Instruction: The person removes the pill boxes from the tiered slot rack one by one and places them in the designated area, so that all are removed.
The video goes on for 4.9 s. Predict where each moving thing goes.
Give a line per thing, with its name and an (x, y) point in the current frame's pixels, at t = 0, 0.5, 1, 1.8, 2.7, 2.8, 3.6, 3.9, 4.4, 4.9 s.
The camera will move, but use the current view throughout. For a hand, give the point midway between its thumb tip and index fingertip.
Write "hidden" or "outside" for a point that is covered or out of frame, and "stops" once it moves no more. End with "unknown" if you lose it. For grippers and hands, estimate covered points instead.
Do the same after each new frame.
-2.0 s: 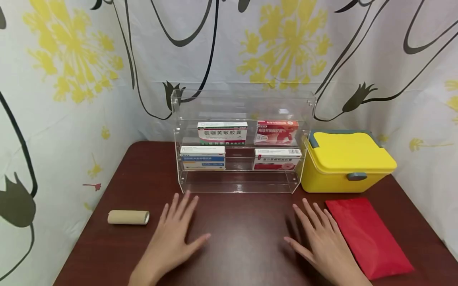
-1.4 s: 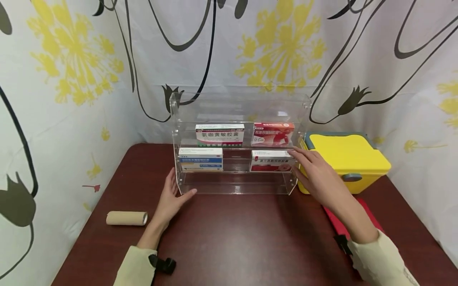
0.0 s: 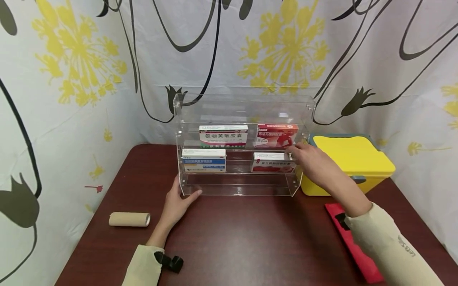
white and red pill box: (274, 162) (278, 153) (284, 158) (279, 203) (276, 215) stops
right hand: (294, 160) (303, 150) (314, 158) (305, 192) (294, 204) (294, 203) (295, 202) (298, 198) (259, 177) (228, 156)

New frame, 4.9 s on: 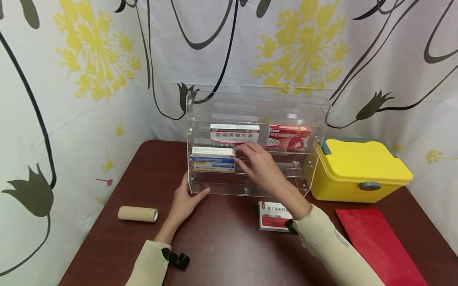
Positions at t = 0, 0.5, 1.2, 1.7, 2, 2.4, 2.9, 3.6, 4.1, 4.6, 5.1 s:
blue, white and yellow pill box: (213, 160) (212, 160) (214, 153) (223, 147) (228, 179) (227, 220) (221, 217) stops
right hand: (238, 156) (233, 156) (237, 149) (251, 145) (257, 173) (249, 207) (241, 204) (241, 200) (264, 193) (303, 157) (309, 136)

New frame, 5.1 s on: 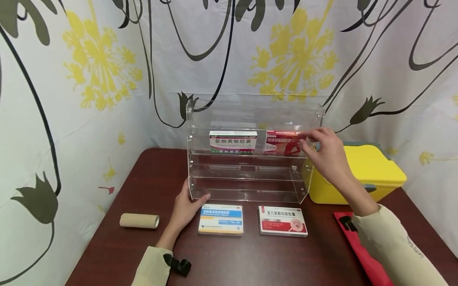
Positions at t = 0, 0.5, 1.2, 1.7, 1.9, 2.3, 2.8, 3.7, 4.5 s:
red pill box: (285, 143) (284, 143) (283, 145) (282, 144) (283, 144) (289, 132) (295, 126) (292, 253) (289, 260)
right hand: (305, 140) (302, 139) (305, 138) (304, 138) (305, 136) (313, 125) (326, 121) (315, 239) (307, 245)

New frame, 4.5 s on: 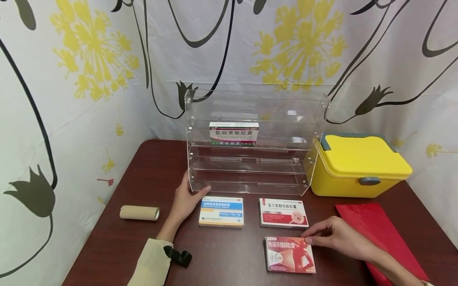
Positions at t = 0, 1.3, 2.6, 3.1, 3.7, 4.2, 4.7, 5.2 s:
white, green and magenta pill box: (233, 134) (233, 134) (233, 134) (233, 135) (233, 135) (234, 125) (236, 114) (235, 130)
right hand: (308, 239) (307, 239) (265, 135) (254, 130) (255, 129) (259, 119) (265, 108) (267, 124)

